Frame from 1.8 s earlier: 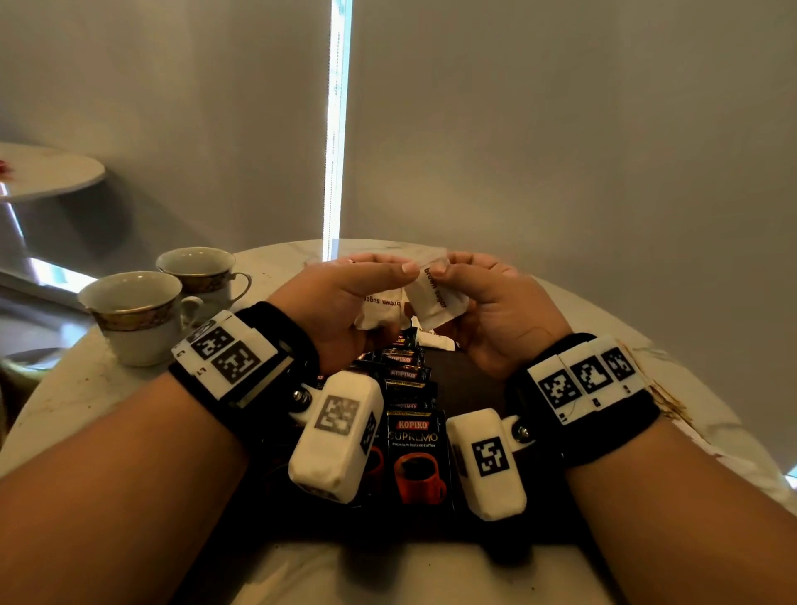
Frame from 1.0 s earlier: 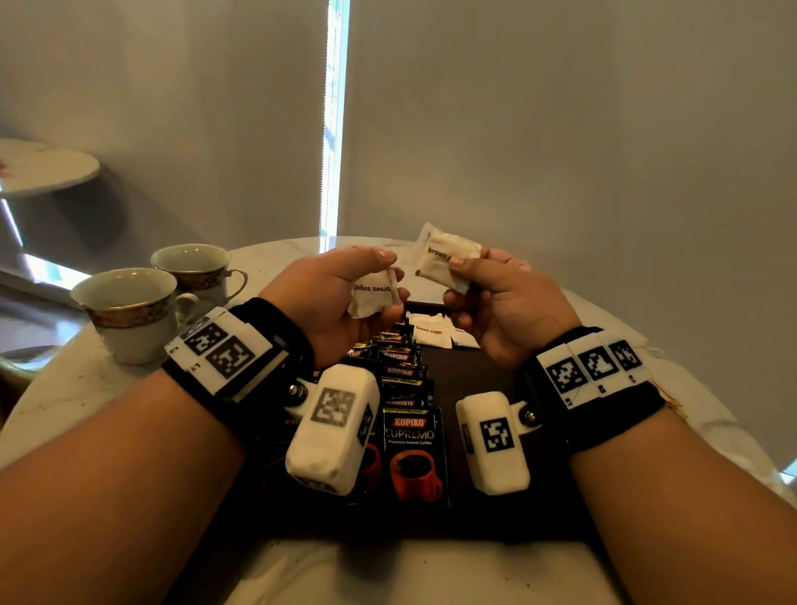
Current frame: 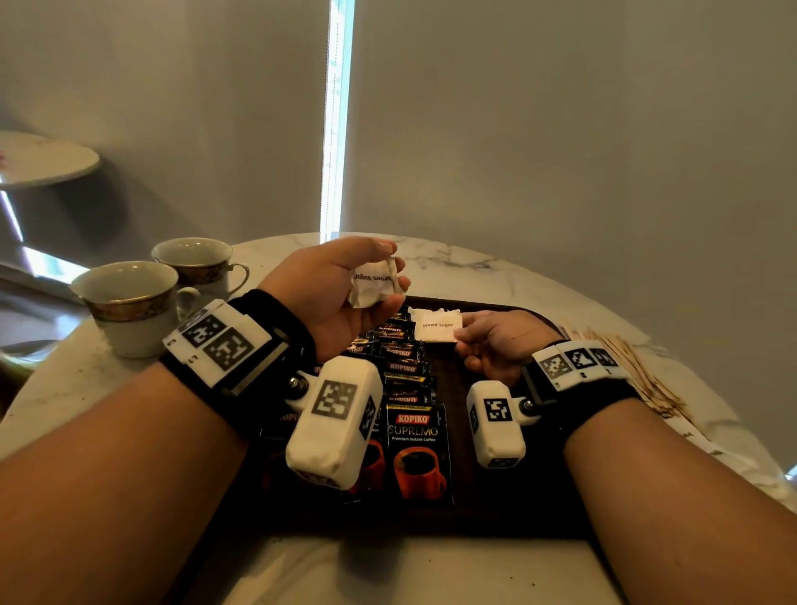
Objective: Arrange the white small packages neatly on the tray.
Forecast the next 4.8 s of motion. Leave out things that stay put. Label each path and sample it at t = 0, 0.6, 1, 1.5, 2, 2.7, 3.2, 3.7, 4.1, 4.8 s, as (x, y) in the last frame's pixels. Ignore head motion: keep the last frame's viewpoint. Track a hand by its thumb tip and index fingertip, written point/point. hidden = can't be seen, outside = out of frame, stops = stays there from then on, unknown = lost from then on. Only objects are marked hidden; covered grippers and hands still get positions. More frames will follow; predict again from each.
white brown-sugar packet: hidden hidden hidden hidden (377, 279) (410, 264) (424, 262) (436, 294) (427, 275) (481, 320)
stack of white sugar packets: (372, 282) (372, 284) (372, 286) (374, 285) (373, 287) (373, 297) (376, 294) (378, 309) (375, 298) (372, 292)
left hand: (392, 248)/(398, 250) (391, 250)/(396, 251) (393, 252)/(397, 252) (392, 251)/(399, 253) (371, 276)/(401, 255) (399, 277)/(400, 266) (387, 277)/(405, 259) (417, 276)/(418, 271) (405, 265)/(410, 264) (401, 256)/(400, 261)
right hand: (458, 336)/(438, 324) (459, 339)/(438, 324) (459, 338)/(441, 323) (462, 339)/(452, 328) (466, 328)/(457, 328) (452, 263)/(447, 278) (448, 270)/(430, 266) (432, 262)/(420, 257) (435, 263)/(423, 265) (497, 324)/(484, 324)

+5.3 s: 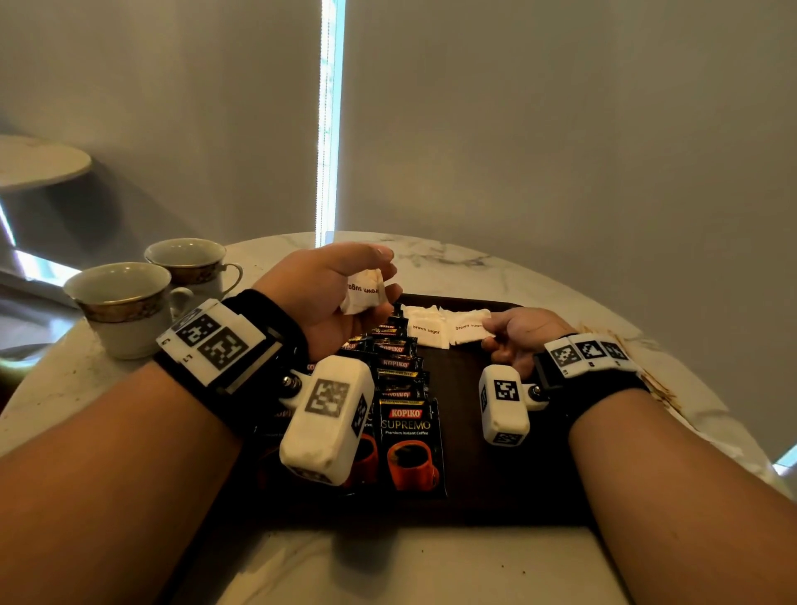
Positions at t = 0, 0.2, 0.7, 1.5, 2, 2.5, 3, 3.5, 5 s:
white brown-sugar packet: hidden hidden hidden (369, 287) (399, 277) (408, 270) (411, 286) (393, 284) (436, 325)
left hand: (392, 254)/(390, 259) (392, 255)/(390, 259) (391, 256)/(390, 260) (363, 274)/(398, 264) (394, 268)/(398, 256) (393, 262)/(397, 258) (402, 260)/(407, 271) (396, 261)/(391, 254) (388, 239)/(387, 246)
right hand: (486, 325)/(478, 329) (486, 324)/(479, 328) (489, 324)/(481, 333) (493, 309)/(495, 315) (435, 256)/(430, 274) (432, 273)/(430, 269) (429, 260)/(420, 252) (408, 283)/(408, 280) (459, 334)/(444, 323)

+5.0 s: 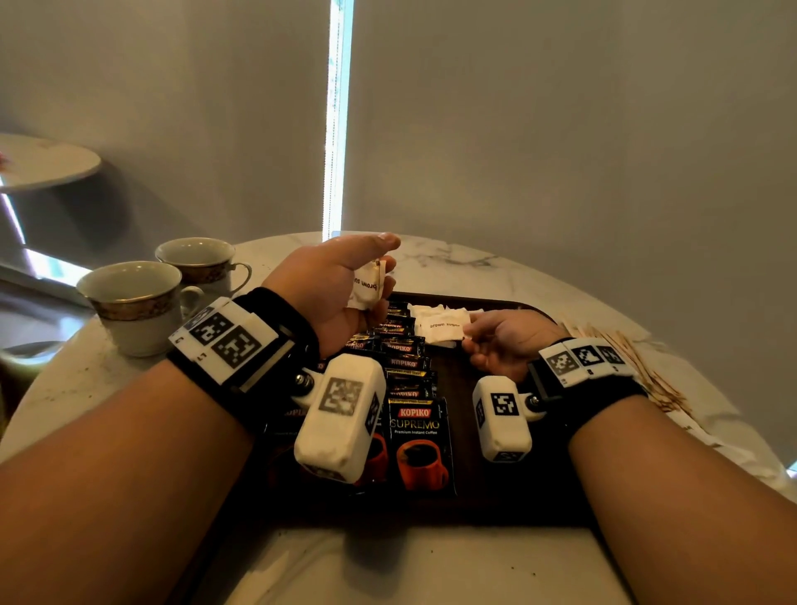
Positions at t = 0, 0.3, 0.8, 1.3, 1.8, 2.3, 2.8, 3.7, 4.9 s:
white brown-sugar packet: hidden hidden hidden hidden (371, 283) (405, 275) (424, 276) (434, 280) (480, 332)
stack of white sugar packets: (365, 284) (367, 285) (365, 284) (367, 284) (366, 288) (374, 294) (377, 300) (377, 292) (364, 277)
left hand: (398, 239)/(396, 246) (397, 239)/(402, 249) (396, 240)/(400, 249) (395, 240)/(398, 251) (372, 272)/(387, 258) (412, 262)/(398, 260) (405, 280)/(409, 265) (406, 277)/(408, 265) (386, 248)/(399, 248)
right hand: (467, 334)/(452, 323) (466, 338)/(444, 324) (461, 338)/(445, 327) (461, 337)/(454, 335) (467, 314)/(461, 320) (420, 278)/(421, 284) (440, 272)/(436, 268) (433, 261)/(430, 259) (495, 328)/(489, 332)

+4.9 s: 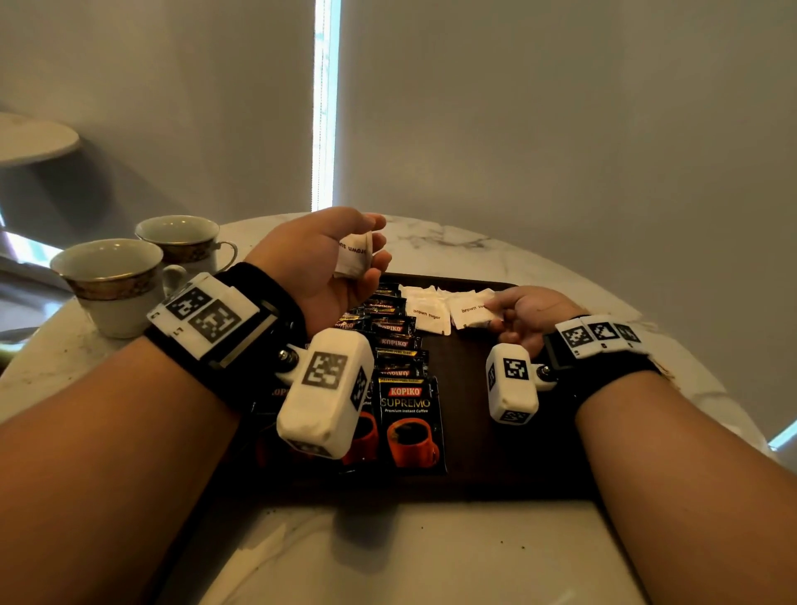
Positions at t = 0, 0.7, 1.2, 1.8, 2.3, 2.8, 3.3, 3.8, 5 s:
white brown-sugar packet: hidden hidden hidden (365, 257) (394, 248) (408, 245) (436, 257) (416, 243) (435, 312)
stack of white sugar packets: (352, 254) (352, 254) (352, 255) (360, 265) (368, 274) (361, 272) (356, 270) (361, 274) hidden
left hand: (375, 224)/(389, 224) (373, 224)/(387, 226) (362, 229)/(386, 225) (366, 250)/(378, 228) (397, 241)/(394, 229) (400, 235)/(394, 235) (386, 250)/(394, 232) (397, 242)/(401, 237) (343, 252)/(375, 199)
right hand: (487, 308)/(481, 313) (483, 303)/(478, 311) (485, 303)/(482, 315) (492, 290)/(492, 294) (417, 242)/(418, 261) (416, 257)/(412, 259) (440, 236)/(428, 227) (427, 236)/(423, 239) (452, 316)/(442, 307)

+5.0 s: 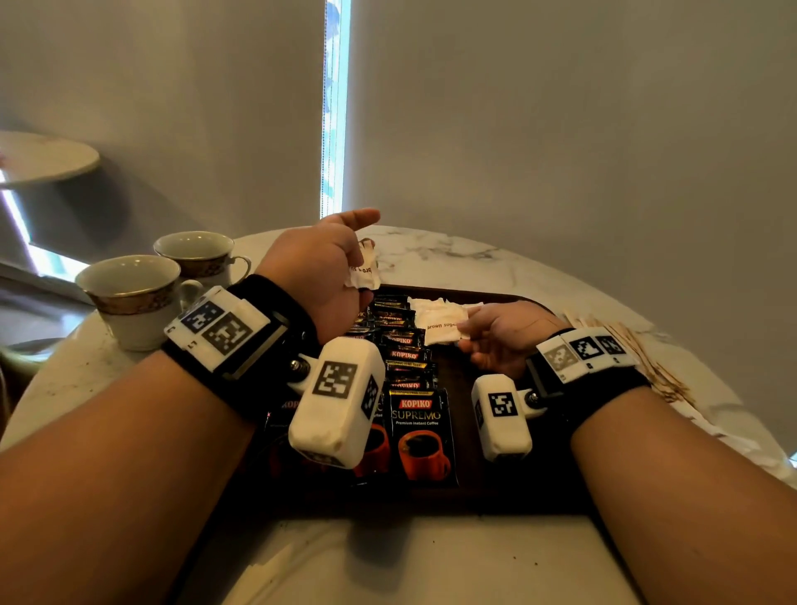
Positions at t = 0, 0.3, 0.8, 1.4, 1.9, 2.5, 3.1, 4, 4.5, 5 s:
white brown-sugar packet: (364, 266) (367, 267) (388, 261) (398, 261) (410, 259) (419, 264) (422, 285) (431, 255) (492, 295) (484, 327)
left hand: (355, 266)/(386, 214) (356, 266)/(391, 214) (382, 268)/(388, 237) (394, 261)/(389, 242) (392, 266)/(394, 242) (404, 252)/(400, 241) (423, 260)/(431, 270) (410, 247)/(412, 251) (400, 235)/(401, 246) (397, 230)/(400, 238)
right hand: (461, 327)/(452, 318) (457, 331)/(445, 321) (461, 331)/(457, 326) (465, 332)/(457, 330) (465, 312)/(464, 316) (441, 261)/(445, 261) (436, 257)/(433, 256) (448, 247)/(438, 250) (506, 299)/(487, 290) (501, 325)/(483, 323)

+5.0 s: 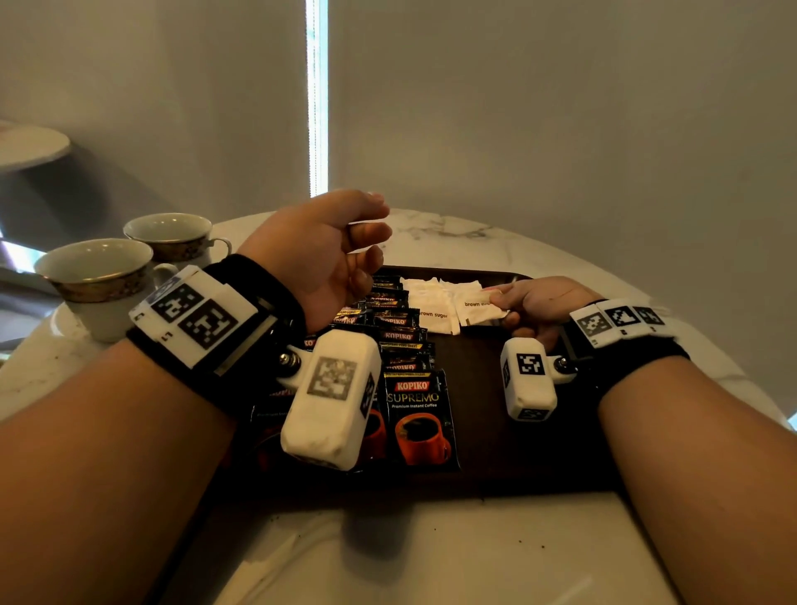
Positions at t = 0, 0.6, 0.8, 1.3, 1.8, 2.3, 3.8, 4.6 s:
bunch of white stick sachets: (724, 425) (724, 425) (724, 425) (724, 425) (724, 425) (724, 425) (678, 430) (677, 422)
left hand: (385, 201)/(388, 211) (384, 208)/(388, 218) (382, 205)/(385, 214) (379, 181)/(387, 194) (432, 217)/(436, 229) (441, 222)/(445, 235) (441, 227)/(446, 242) (443, 223)/(452, 243)
right hand: (497, 304)/(478, 303) (490, 306)/(475, 301) (492, 300)/(479, 295) (550, 205)/(554, 213) (695, 411)/(672, 369) (770, 464)/(683, 407) (706, 524)/(660, 412) (699, 482)/(683, 424)

